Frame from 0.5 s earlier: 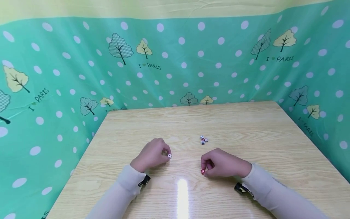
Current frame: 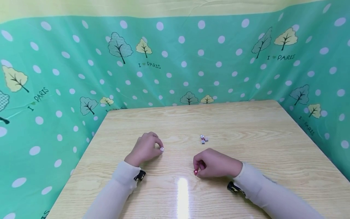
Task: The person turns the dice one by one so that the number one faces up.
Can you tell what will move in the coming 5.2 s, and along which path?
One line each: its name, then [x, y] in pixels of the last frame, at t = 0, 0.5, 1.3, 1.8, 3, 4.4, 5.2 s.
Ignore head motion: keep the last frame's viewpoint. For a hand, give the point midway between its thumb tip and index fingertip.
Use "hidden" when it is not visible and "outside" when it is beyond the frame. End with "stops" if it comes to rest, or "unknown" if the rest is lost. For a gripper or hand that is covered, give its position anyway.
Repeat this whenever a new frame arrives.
white die: [162, 150] [156, 146] stops
red die: [195, 172] [192, 173] [185, 174] [185, 174] [184, 174] [182, 171] [182, 170]
white die: [203, 142] [203, 142] [203, 142] [203, 142] hidden [205, 147] [210, 166]
left hand: [160, 152] [155, 148] [153, 147] [152, 147] [172, 164] [180, 174] [178, 174]
right hand: [197, 175] [193, 175] [186, 176] [185, 177] [199, 148] [205, 149] [209, 169]

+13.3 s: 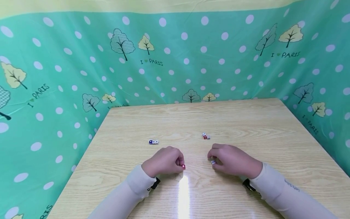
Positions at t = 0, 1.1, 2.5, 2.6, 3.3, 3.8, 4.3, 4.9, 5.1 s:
red die: [184, 167] [184, 167] [184, 166] [184, 165] [175, 154] [171, 148] [167, 144] stops
left hand: [180, 170] [180, 170] [180, 170] [180, 169] [173, 157] [168, 151] [164, 147] stops

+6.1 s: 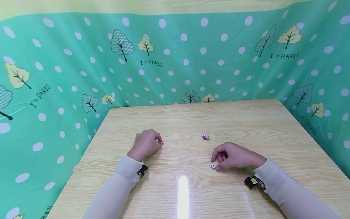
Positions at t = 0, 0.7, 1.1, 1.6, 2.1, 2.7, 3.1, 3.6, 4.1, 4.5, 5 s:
white die: [213, 167] [213, 167] [213, 167] [213, 167] [213, 167] [213, 167] [213, 167] [214, 166] [203, 167] [193, 166] [187, 164]
white die: [208, 138] [208, 138] [208, 138] [208, 138] [208, 138] [208, 138] [208, 138] [208, 138] [208, 141] [210, 150] [212, 160]
left hand: [159, 145] [156, 145] [156, 145] [155, 146] [166, 143] [197, 161] [206, 168] [208, 170] [197, 170] [189, 169] [185, 167]
right hand: [214, 167] [213, 167] [214, 167] [214, 167] [214, 164] [210, 146] [209, 140] [207, 139] [208, 143] [210, 152] [213, 162]

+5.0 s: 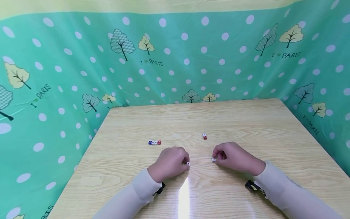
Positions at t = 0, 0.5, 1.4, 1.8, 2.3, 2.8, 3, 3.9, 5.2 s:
right hand: [214, 162] [213, 165] [211, 167] [211, 168] [212, 167] [213, 167] [213, 167] [213, 169] [210, 170]

